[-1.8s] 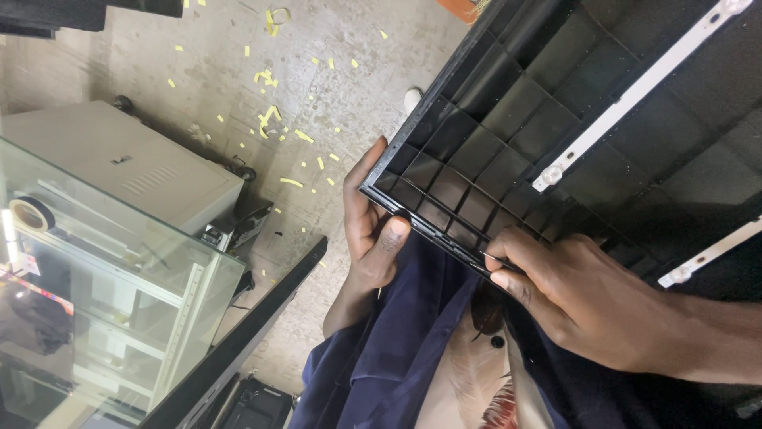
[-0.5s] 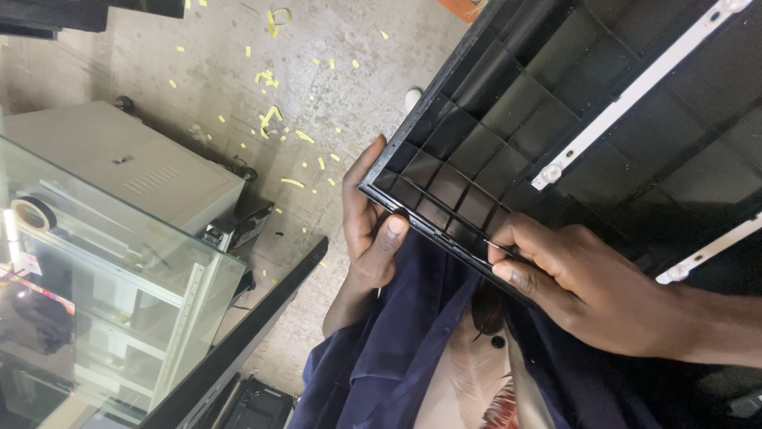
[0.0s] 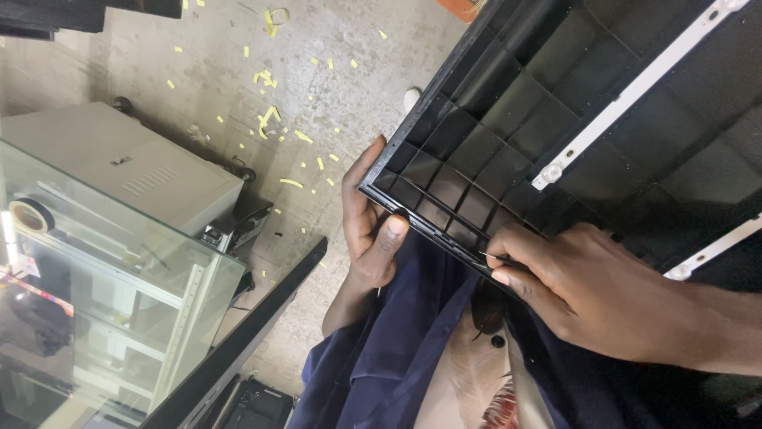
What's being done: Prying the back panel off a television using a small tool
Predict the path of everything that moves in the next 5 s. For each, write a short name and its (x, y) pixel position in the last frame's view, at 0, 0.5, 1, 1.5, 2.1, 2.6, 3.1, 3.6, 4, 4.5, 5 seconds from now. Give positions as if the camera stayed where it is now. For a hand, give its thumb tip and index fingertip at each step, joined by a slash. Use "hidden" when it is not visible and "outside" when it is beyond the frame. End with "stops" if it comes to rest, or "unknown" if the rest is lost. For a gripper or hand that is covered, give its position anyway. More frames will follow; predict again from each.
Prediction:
black metal-tipped tweezers: (505, 262) (487, 263) (487, 267) (484, 262) (488, 264) (484, 261) (482, 261) (479, 260) (481, 260) stops
right hand: (493, 276)/(504, 277) (496, 274)/(503, 270) (503, 262)/(481, 253) (490, 275)/(497, 268) (529, 257)/(497, 250) (528, 247)/(491, 246) (528, 244)/(490, 246) (513, 247)/(490, 246) (496, 257)/(494, 248) (507, 240)/(505, 259) (501, 243)/(497, 261)

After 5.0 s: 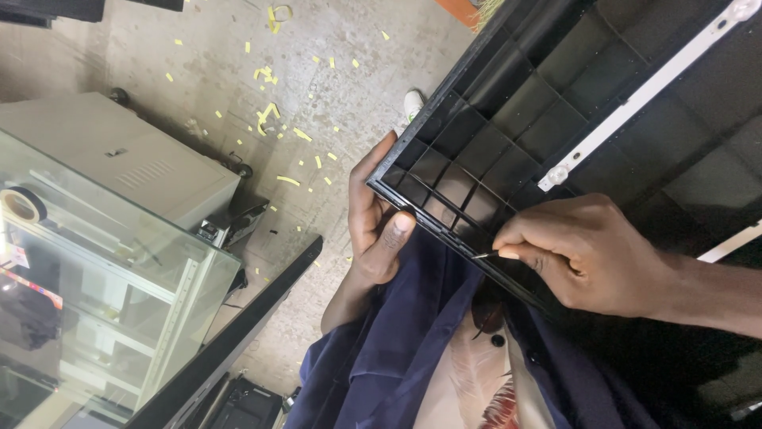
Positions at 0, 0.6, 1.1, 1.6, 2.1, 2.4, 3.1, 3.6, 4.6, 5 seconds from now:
black metal-tipped tweezers: (494, 254) (501, 248) (499, 265) (494, 258) (488, 255) (493, 246) (479, 248) (475, 251) (481, 241) (481, 273)
left hand: (408, 216)/(385, 141) (405, 220)/(379, 140) (472, 283)/(470, 266) (324, 279)/(351, 224) (435, 272)/(442, 270) (369, 266)/(379, 258) (375, 202)/(385, 139) (376, 204)/(386, 139) (378, 206)/(364, 143) (441, 258)/(403, 208)
right hand: (510, 240)/(505, 257) (523, 236)/(508, 244) (497, 273)/(487, 273) (502, 263)/(478, 255) (493, 265)/(476, 249) (496, 261)/(480, 237) (523, 245)/(488, 239) (507, 241)/(489, 242) (496, 232)/(490, 235) (491, 280)/(478, 260)

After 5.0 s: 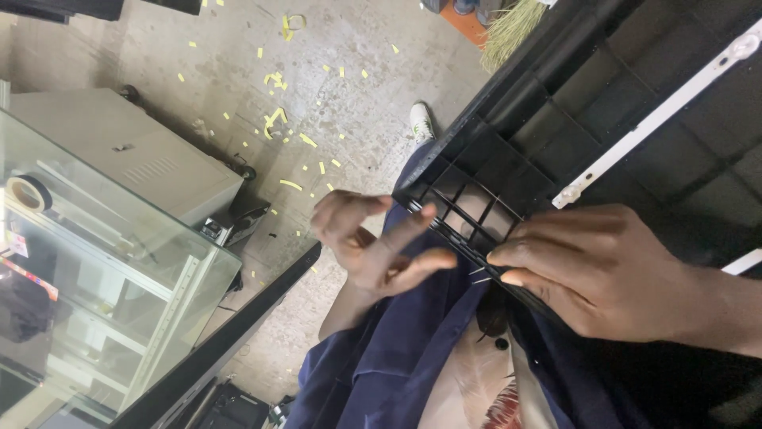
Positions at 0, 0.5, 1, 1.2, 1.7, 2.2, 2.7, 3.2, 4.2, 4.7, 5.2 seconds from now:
black metal-tipped tweezers: (495, 272) (488, 275) (485, 282) (485, 255) (477, 242) (472, 245) (476, 244) (472, 243) (474, 245) (515, 227) (524, 225)
left hand: (456, 257)/(423, 208) (414, 307)/(413, 293) (458, 289)/(448, 296) (373, 281)/(383, 266) (395, 214)/(394, 171) (400, 213)/(399, 173) (400, 212)/(399, 173) (399, 213)/(399, 175) (397, 212)/(397, 172) (455, 250)/(448, 243) (460, 237)/(461, 258)
right hand: (504, 279)/(493, 259) (493, 285)/(478, 265) (488, 291)/(471, 272) (492, 269)/(478, 241) (522, 234)/(482, 232) (511, 236)/(480, 234) (492, 252)/(476, 237) (482, 244)/(483, 241) (491, 236)/(481, 239) (502, 240)/(492, 232) (513, 236)/(502, 231)

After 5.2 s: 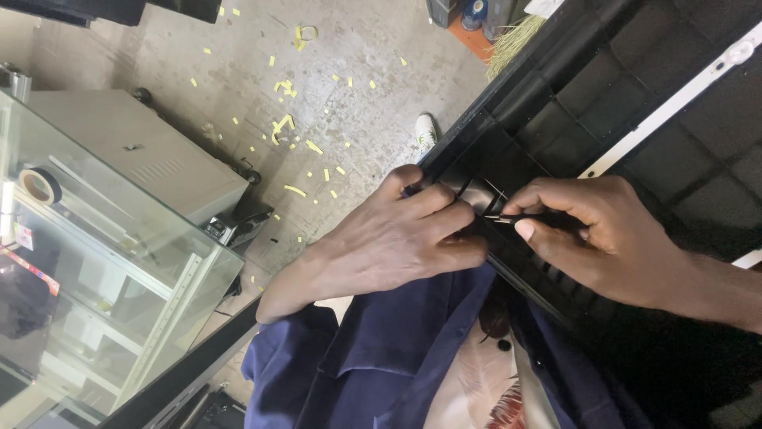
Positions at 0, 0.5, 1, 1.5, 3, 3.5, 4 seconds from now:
black metal-tipped tweezers: (529, 218) (523, 217) (522, 216) (521, 227) (520, 224) (518, 223) (518, 236)
left hand: (467, 227)/(467, 247) (465, 231)/(473, 236) (439, 233)/(444, 239) (460, 235)/(471, 238) (443, 228)/(461, 235) (461, 255)/(462, 232) (466, 230)/(461, 230)
right hand: (518, 228)/(507, 224) (522, 222)/(505, 218) (519, 222)/(504, 221) (510, 235)/(499, 230) (508, 234)/(494, 226) (507, 232)/(494, 225) (509, 246)/(496, 241)

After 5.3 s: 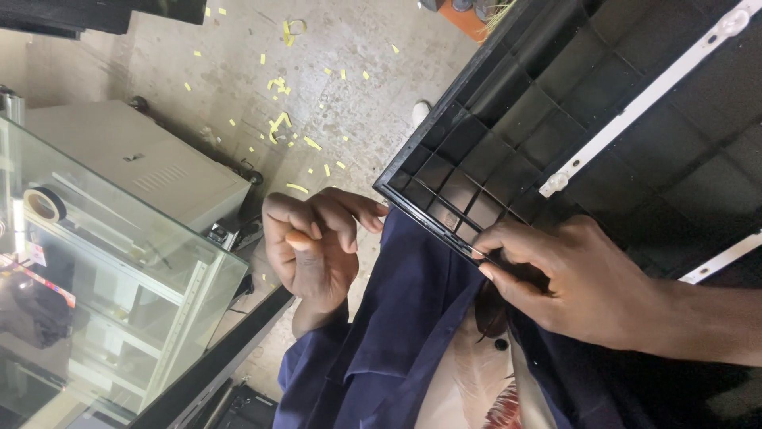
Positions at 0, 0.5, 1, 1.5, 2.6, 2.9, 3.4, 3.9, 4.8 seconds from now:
black metal-tipped tweezers: (504, 261) (510, 270) (508, 273) (512, 270) (509, 273) (512, 269) (516, 268) (515, 270) (522, 260)
left hand: (292, 236)/(313, 235) (358, 201)/(362, 136) (387, 192)/(411, 139) (386, 195)/(410, 142) (391, 193)/(409, 140) (392, 191)/(409, 139) (390, 194)/(407, 139) stops
right hand: (488, 269)/(478, 256) (493, 275)/(488, 268) (490, 276)/(479, 264) (496, 278)/(490, 268) (491, 278)/(500, 281) (490, 275)/(501, 279) (494, 274)/(505, 277) (491, 276)/(502, 280) (498, 271)/(505, 273)

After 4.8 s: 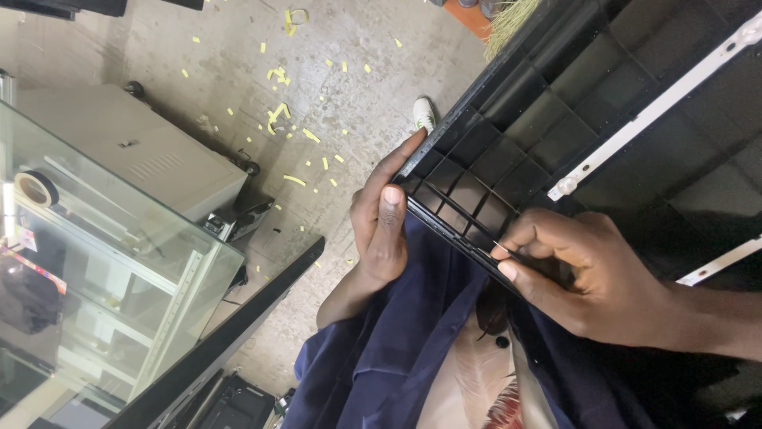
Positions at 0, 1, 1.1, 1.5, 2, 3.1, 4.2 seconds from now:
black metal-tipped tweezers: (524, 259) (502, 267) (501, 268) (495, 264) (495, 267) (486, 256) (496, 263)
right hand: (499, 269)/(506, 271) (514, 276)/(521, 278) (514, 278)/(513, 275) (506, 272)/(510, 277) (505, 271)/(521, 281) (514, 259)/(506, 253) (514, 260)/(513, 268)

